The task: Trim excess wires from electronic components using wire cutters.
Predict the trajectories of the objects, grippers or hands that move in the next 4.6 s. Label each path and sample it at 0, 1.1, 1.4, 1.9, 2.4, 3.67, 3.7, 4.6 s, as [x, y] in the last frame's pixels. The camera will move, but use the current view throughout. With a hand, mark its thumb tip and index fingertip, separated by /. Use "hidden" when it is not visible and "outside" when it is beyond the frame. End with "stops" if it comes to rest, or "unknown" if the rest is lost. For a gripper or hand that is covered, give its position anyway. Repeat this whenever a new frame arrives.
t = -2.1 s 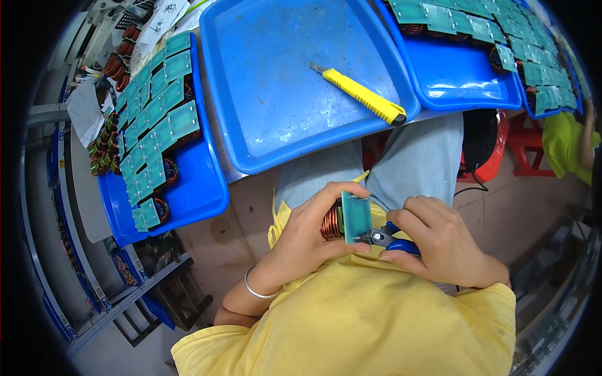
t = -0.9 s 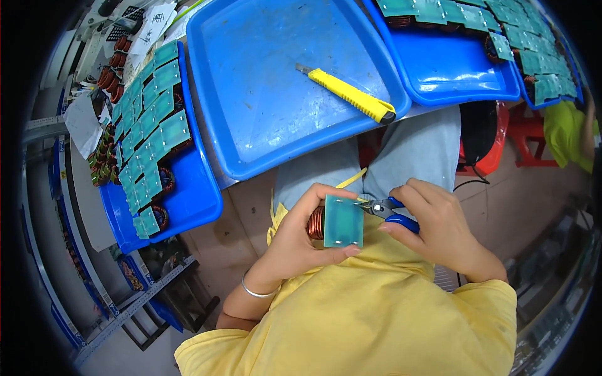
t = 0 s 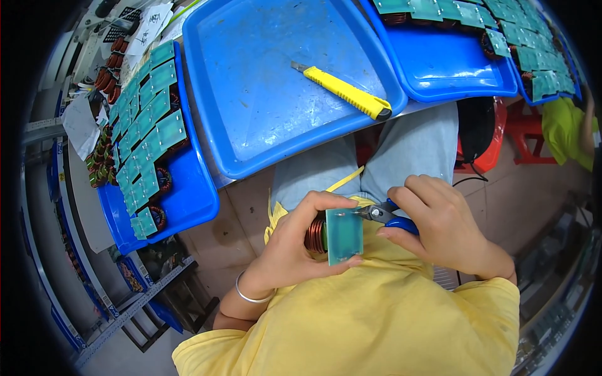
blue-handled wire cutters: [387, 215] [374, 204] [374, 211] [406, 187] [366, 210] [507, 45] [513, 48] [360, 114]
green circuit board with copper coil: [341, 235] [342, 220] [343, 226] [334, 212] [342, 225] [494, 40] [496, 40] [501, 43]
green circuit board with copper coil: [171, 130] [171, 130] [171, 130] [171, 130] [171, 130] [175, 125] [176, 124] [290, 188]
left hand: [358, 262]/[351, 206] [358, 249]/[355, 195] [359, 253]/[352, 198] [332, 225]/[351, 198] [307, 233]/[358, 193] [188, 145]/[164, 121] [188, 143]/[164, 122] [287, 276]/[309, 133]
right hand: [386, 235]/[398, 200] [368, 224]/[382, 195] [368, 230]/[384, 198] [382, 211]/[396, 195] [349, 260]/[342, 198] [498, 60]/[505, 35] [499, 60]/[508, 37] [352, 177]/[312, 141]

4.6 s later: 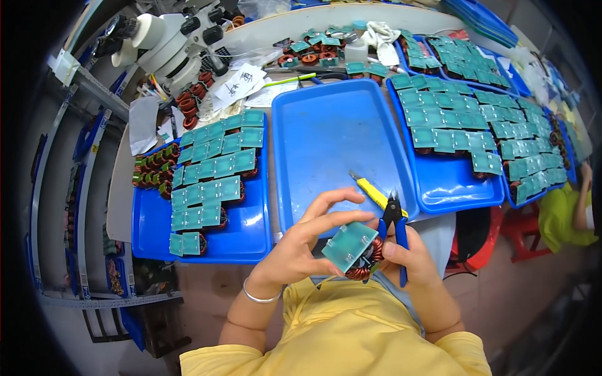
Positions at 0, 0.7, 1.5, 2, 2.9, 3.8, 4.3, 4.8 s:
blue-handled wire cutters: [394, 218] [437, 248] [412, 259] [402, 279] [397, 282] [386, 278] [389, 294] [389, 295]
green circuit board with copper coil: [352, 249] [381, 236] [361, 244] [364, 259] [367, 265] [365, 269] [367, 275] [369, 276]
left hand: [350, 288]/[367, 222] [366, 269]/[355, 222] [374, 273]/[362, 219] [385, 300]/[363, 229] [380, 286]/[369, 246] [369, 281]/[367, 258] [373, 297]/[368, 260] [374, 302]/[373, 260]
right hand: [385, 248]/[363, 228] [381, 275]/[408, 234] [395, 275]/[413, 240] [395, 296]/[409, 264] [392, 293]/[401, 284] [382, 289]/[393, 274] [383, 306]/[398, 285] [382, 309]/[398, 288]

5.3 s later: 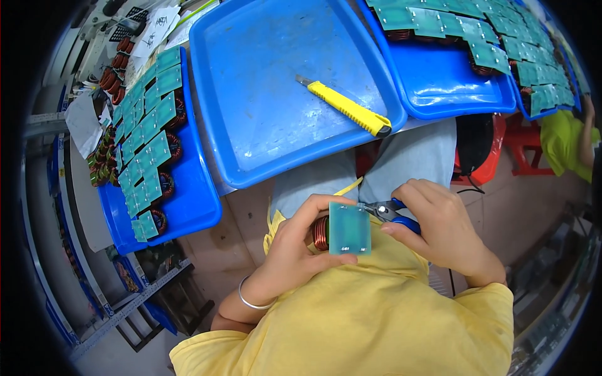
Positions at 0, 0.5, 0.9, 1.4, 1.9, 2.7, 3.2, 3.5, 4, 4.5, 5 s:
blue-handled wire cutters: [391, 212] [396, 222] [395, 223] [373, 202] [365, 197] [377, 211] [377, 212] [375, 209] [375, 243] [466, 67] [465, 59]
green circuit board with copper coil: [347, 228] [352, 242] [354, 243] [345, 207] [344, 202] [350, 222] [351, 222] [348, 217] [358, 228] [472, 57] [480, 49]
left hand: [359, 259]/[348, 203] [361, 278]/[354, 211] [363, 277]/[358, 211] [350, 225]/[346, 191] [347, 213]/[347, 192] [356, 249]/[354, 199] [355, 251]/[354, 199] [354, 245]/[353, 197] [354, 245]/[365, 210] [233, 202]/[220, 183] [183, 156]/[157, 139]
right hand: [386, 230]/[403, 202] [388, 241]/[408, 210] [389, 241]/[407, 210] [368, 214]/[382, 204] [358, 204]/[367, 199] [369, 228]/[387, 204] [370, 228]/[388, 203] [367, 225]/[386, 204] [372, 256]/[372, 233] [474, 79]/[475, 55] [473, 70]/[476, 49]

